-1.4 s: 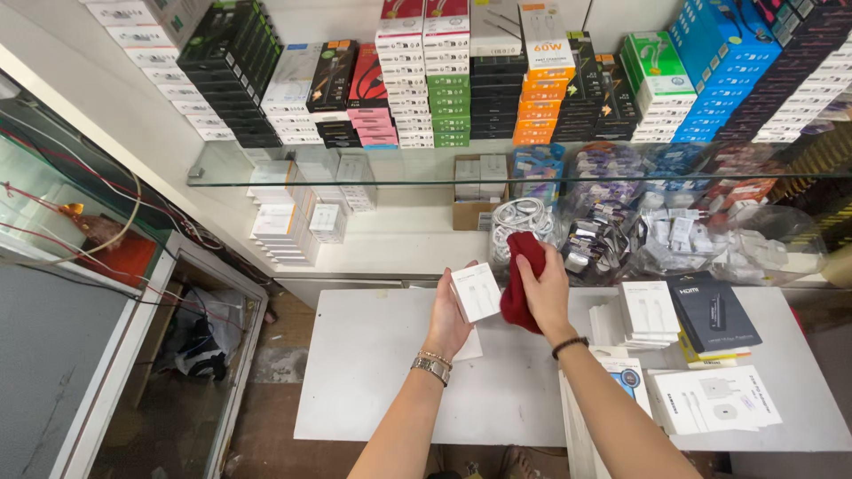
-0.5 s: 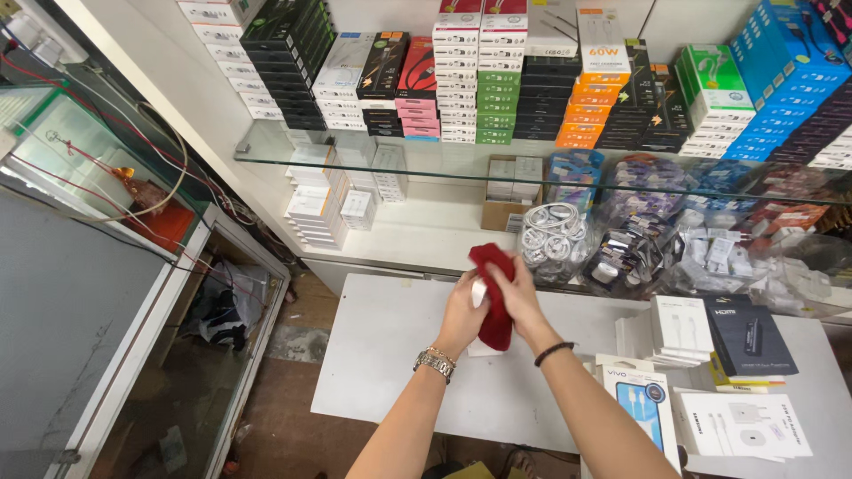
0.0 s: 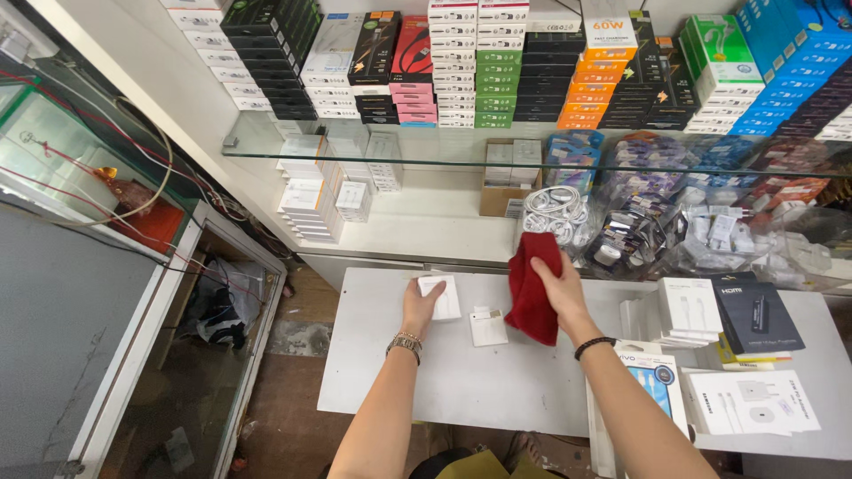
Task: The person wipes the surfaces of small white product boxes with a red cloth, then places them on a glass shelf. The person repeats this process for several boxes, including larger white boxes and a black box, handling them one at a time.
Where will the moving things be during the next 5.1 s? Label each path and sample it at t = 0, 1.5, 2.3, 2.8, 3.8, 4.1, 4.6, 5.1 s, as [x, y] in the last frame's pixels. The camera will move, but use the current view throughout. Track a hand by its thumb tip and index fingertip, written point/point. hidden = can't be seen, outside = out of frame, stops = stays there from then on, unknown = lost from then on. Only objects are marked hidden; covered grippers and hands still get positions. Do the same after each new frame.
red cloth: [534, 287] [609, 270] [549, 265] [550, 266] [543, 295] [595, 265] [683, 234] [707, 219]
white cable box: [441, 297] [444, 315] [444, 315] [444, 315] hidden hidden hidden hidden
white cable box: [692, 305] [597, 275] [560, 282] [537, 286] [448, 309] stops
white cable box: hidden [687, 304] [687, 304] [687, 304] [687, 304] [687, 304] [670, 294] [652, 284]
left hand: [445, 278]/[432, 275] [585, 259]/[596, 255] [548, 286]/[541, 252] [540, 289]/[544, 254] [453, 306]/[427, 289] [548, 282]/[533, 268] [688, 301]/[652, 266] [647, 276]/[623, 261]
right hand: [533, 259]/[541, 249] [612, 257]/[630, 235] [555, 260]/[570, 234] [533, 265]/[546, 241] [547, 260]/[550, 253] [620, 235]/[621, 225] [727, 206]/[727, 196] [759, 188]/[755, 176]

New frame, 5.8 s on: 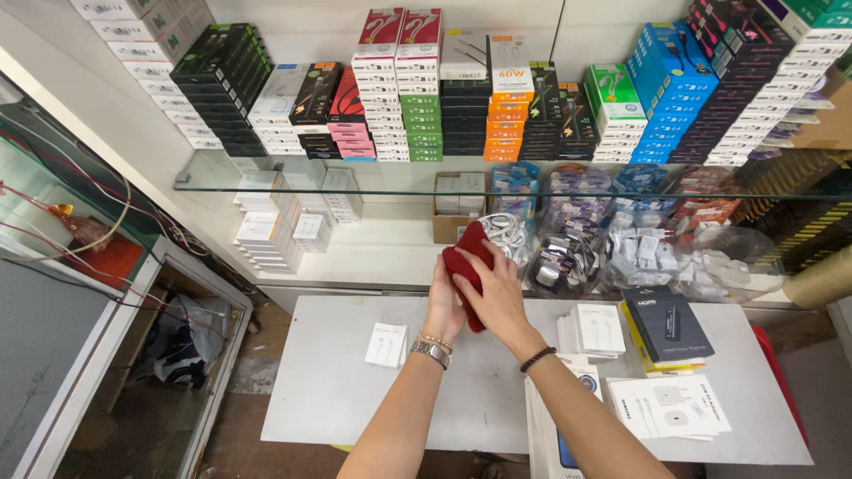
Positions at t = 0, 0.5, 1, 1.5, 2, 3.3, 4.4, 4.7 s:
red cloth: [467, 266] [499, 265] [467, 277] [437, 309] [491, 288] [491, 269] [472, 284] [461, 295]
white cable box: [509, 297] [454, 286] [435, 285] [401, 292] [377, 339] stops
white cable box: [599, 329] [599, 329] [599, 329] [599, 329] [599, 329] [480, 301] [456, 291] [425, 276]
left hand: [444, 259]/[471, 250] [456, 275]/[451, 254] [444, 291]/[439, 269] [394, 275]/[398, 271] [419, 308]/[386, 285] [467, 286]/[475, 274] [462, 298]/[460, 274] [423, 269]/[427, 257]
right hand: [462, 275]/[465, 247] [501, 236]/[501, 231] [471, 252]/[468, 241] [427, 286]/[430, 269] [494, 257]/[496, 249] [490, 261]/[501, 239] [480, 261]/[482, 250] [455, 281]/[461, 260]

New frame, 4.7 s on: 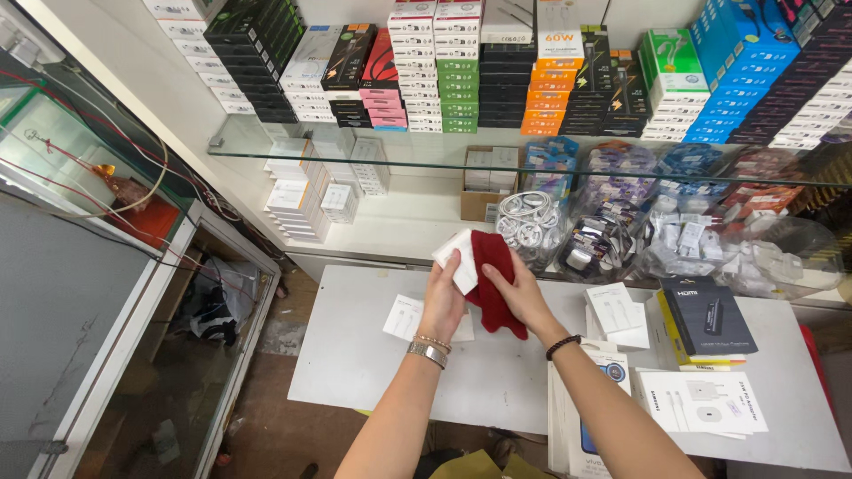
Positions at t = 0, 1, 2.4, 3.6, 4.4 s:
red cloth: [494, 282] [508, 318] [508, 318] [526, 289] [530, 275]
white cable box: [457, 259] [401, 311] stops
white cable box: [614, 309] [614, 309] [480, 272] [484, 289] [495, 292]
left hand: [455, 252]/[458, 240] [607, 294]/[585, 304] [489, 273]/[484, 267] [460, 271]/[479, 264] [494, 282]/[491, 264]
right hand: [487, 267]/[494, 245] [625, 271]/[636, 291] [489, 250]/[481, 263] [521, 284]/[535, 246] [525, 253]/[538, 237]

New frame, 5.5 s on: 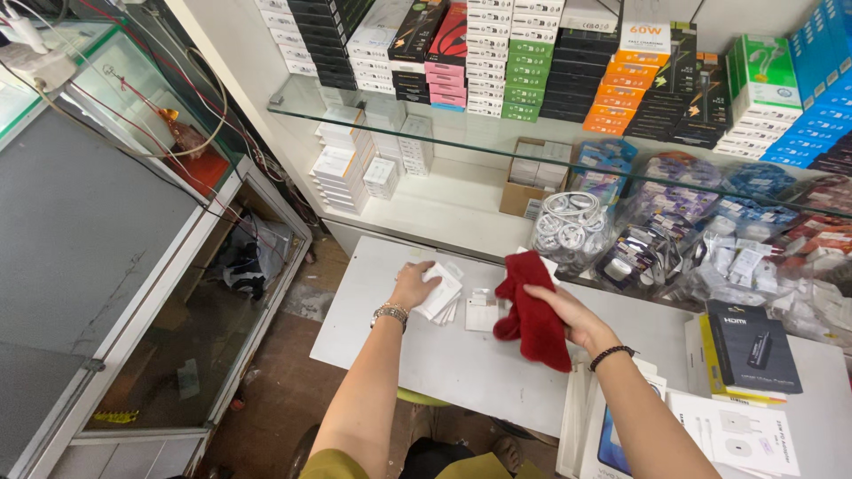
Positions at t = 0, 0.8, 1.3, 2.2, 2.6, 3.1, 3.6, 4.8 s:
red cloth: [532, 310] [568, 269] [613, 284] [514, 265] [520, 252] [530, 260] [591, 272] [541, 265]
plain white box: hidden [525, 267] [541, 272] [490, 265] [476, 255] [404, 244] [400, 270] [400, 270]
plain white box: hidden hidden hidden hidden hidden hidden [532, 280] [507, 260]
left hand: [445, 274]/[432, 254] [481, 256]/[468, 235] [549, 300]/[519, 245] [498, 273]/[503, 259] [464, 251]/[476, 238] [411, 233]/[392, 224] [495, 240]/[493, 228] [502, 253]/[479, 235]
right hand: [530, 283]/[524, 283] [579, 243]/[573, 243] [615, 260]/[619, 249] [514, 245]/[532, 226] [518, 234]/[520, 225] [539, 234]/[545, 230] [603, 242]/[610, 243] [535, 229]/[551, 223]

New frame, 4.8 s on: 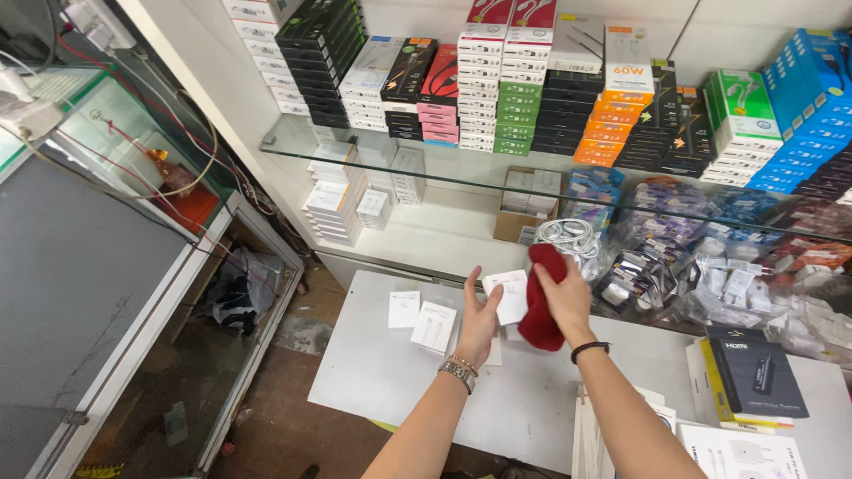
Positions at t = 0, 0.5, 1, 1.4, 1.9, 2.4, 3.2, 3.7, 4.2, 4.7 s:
red cloth: [542, 299] [506, 298] [518, 284] [515, 302] [546, 345] [538, 313] [509, 296] [526, 316] [522, 354] [537, 340]
plain white box: [507, 295] [482, 294] [443, 260] [404, 301] [403, 303] [403, 303] [403, 303] hidden hidden hidden
plain white box: hidden hidden hidden hidden [518, 321] [510, 286] [483, 284] [397, 292] stops
small white box with tan sticker: [493, 350] [493, 350] [493, 350] [493, 350] [493, 350] [493, 350] [493, 350] [493, 350] [493, 350] [476, 343]
left hand: [501, 287]/[477, 268] [493, 301]/[488, 271] [445, 256]/[438, 232] [405, 289]/[388, 283] [529, 300]/[505, 297] [517, 275]/[512, 274] [494, 302]/[487, 272] [393, 274]/[378, 271] [395, 279]/[372, 265] [424, 281]/[421, 269]
right hand: [534, 262]/[548, 254] [504, 269]/[513, 247] [527, 253]/[535, 244] [518, 268]/[525, 263] [542, 296]/[548, 298] [533, 273]/[544, 267] [498, 267]/[511, 243] [508, 282]/[529, 267] [500, 306]/[520, 287] [482, 365]/[478, 321]

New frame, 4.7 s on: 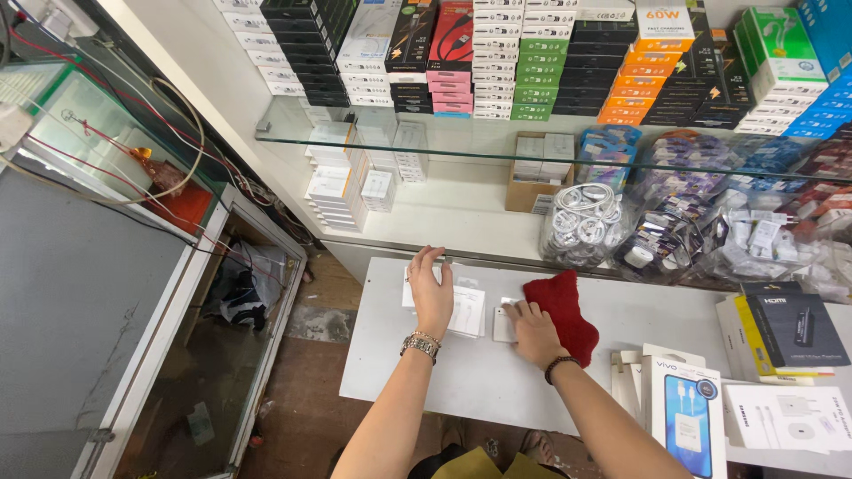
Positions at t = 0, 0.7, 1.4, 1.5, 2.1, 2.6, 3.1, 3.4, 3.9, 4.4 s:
red cloth: [564, 313] [549, 318] [585, 263] [581, 256] [550, 264] [568, 290] [569, 320] stops
white cable box: [466, 310] [466, 310] [466, 310] [466, 310] [466, 310] [466, 310] [466, 310] [466, 316] [466, 324] [476, 285]
small white box with tan sticker: [506, 323] [479, 263] [538, 267] [525, 262] [545, 275] [550, 277] [482, 301] [459, 305] [467, 307] [480, 305]
left hand: [445, 265]/[441, 252] [451, 248]/[477, 241] [505, 250]/[523, 243] [511, 251]/[521, 241] [547, 279]/[545, 243] [543, 269]/[529, 254] [437, 276]/[434, 277] [435, 292]/[427, 314] [459, 293]/[463, 302] [465, 289]/[472, 298]
right hand: [510, 343]/[501, 299] [535, 335]/[538, 291] [583, 241]/[598, 229] [598, 231]/[598, 220] [560, 242]/[563, 222] [557, 272]/[575, 260] [486, 290]/[489, 277] [473, 284]/[484, 277] [475, 288]/[478, 295] [478, 297]/[507, 286]

